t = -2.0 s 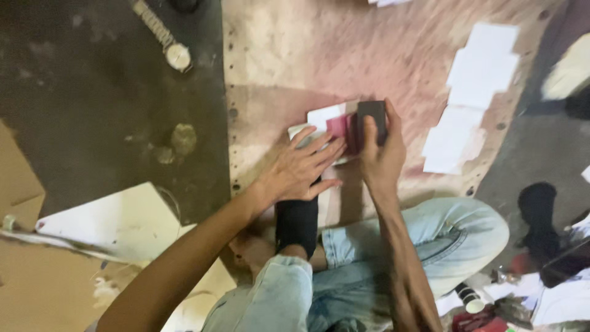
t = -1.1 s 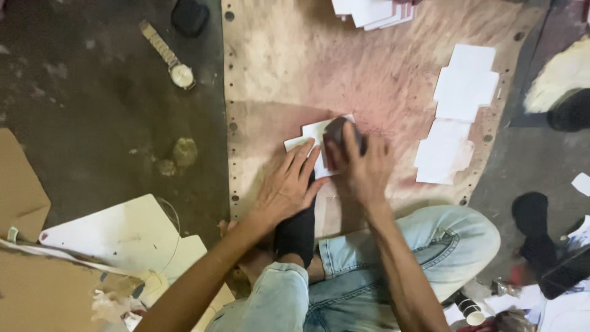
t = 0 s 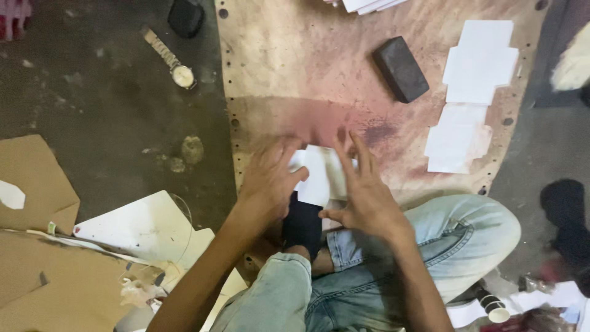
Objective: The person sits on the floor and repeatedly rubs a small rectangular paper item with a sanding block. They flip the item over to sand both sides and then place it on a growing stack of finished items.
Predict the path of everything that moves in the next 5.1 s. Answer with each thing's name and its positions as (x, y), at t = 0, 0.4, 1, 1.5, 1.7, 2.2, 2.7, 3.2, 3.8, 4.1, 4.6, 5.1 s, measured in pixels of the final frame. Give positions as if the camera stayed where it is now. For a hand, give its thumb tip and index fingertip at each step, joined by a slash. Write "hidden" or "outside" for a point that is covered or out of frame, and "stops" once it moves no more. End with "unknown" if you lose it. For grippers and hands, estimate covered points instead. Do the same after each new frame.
bundle of red and white paper box blanks: (318, 173) (314, 174) (349, 143) (348, 146) (329, 173) (312, 176) (323, 168) (333, 135) (314, 151) (327, 146) (339, 143) (340, 141)
left hand: (288, 192)/(301, 172) (289, 187)/(314, 163) (334, 165)/(341, 138) (327, 149)/(311, 114) (304, 175)/(310, 145) (289, 188)/(310, 166) (298, 191)/(312, 164) (325, 175)/(320, 148) (310, 156)/(317, 149) (331, 152)/(319, 147) (348, 143)/(332, 140) (349, 143)/(337, 129)
right hand: (334, 198)/(338, 139) (338, 200)/(337, 139) (372, 144)/(381, 141) (371, 166)/(378, 156) (365, 178)/(369, 167) (335, 201)/(322, 150) (352, 165)/(349, 163) (354, 161)/(355, 156) (322, 171)/(323, 151) (333, 165)/(335, 139) (412, 123)/(409, 105) (394, 81)/(394, 72)

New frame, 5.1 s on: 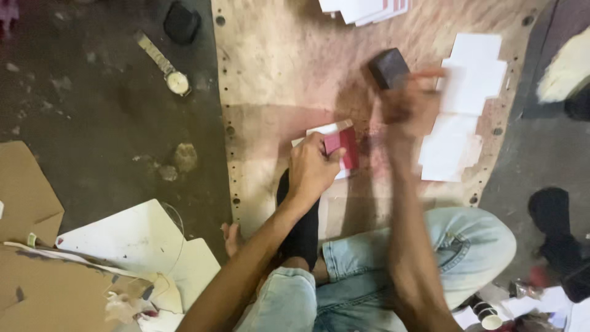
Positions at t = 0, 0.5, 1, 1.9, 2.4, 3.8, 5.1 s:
dark rectangular sanding block: (391, 72) (391, 72) (391, 72) (392, 77) (379, 142) (400, 97) (400, 100)
left hand: (342, 150)/(331, 137) (338, 156)/(324, 147) (315, 171)/(334, 141) (342, 200)/(343, 158) (337, 198)/(335, 162) (333, 172)/(310, 138) (327, 180)/(346, 149)
right hand: (387, 90)/(387, 82) (462, 161)/(456, 151) (329, 171)/(338, 164) (370, 91)/(403, 65) (365, 135)/(385, 117) (380, 133)/(389, 116) (345, 165)/(363, 144)

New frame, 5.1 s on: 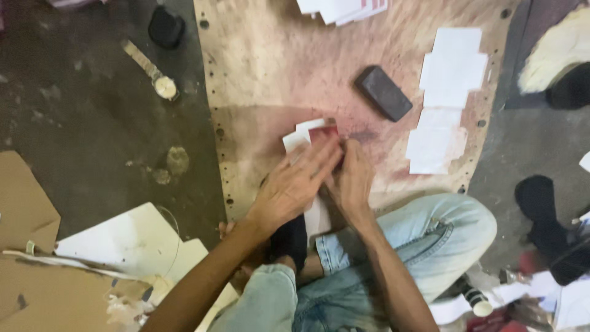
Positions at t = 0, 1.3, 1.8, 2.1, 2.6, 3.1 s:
dark rectangular sanding block: (384, 93) (353, 133) (345, 117) (392, 84) stops
bundle of red and white paper box blanks: (313, 138) (321, 138) (319, 143) (330, 131) outside outside
left hand: (315, 175)/(332, 145) (329, 183)/(325, 154) (329, 176)/(313, 141) (347, 146)/(334, 125) (311, 167)/(302, 152) (281, 137)/(274, 130)
right hand: (333, 160)/(350, 138) (343, 126)/(364, 109) (345, 124)/(357, 100) (353, 143)/(365, 118) outside outside

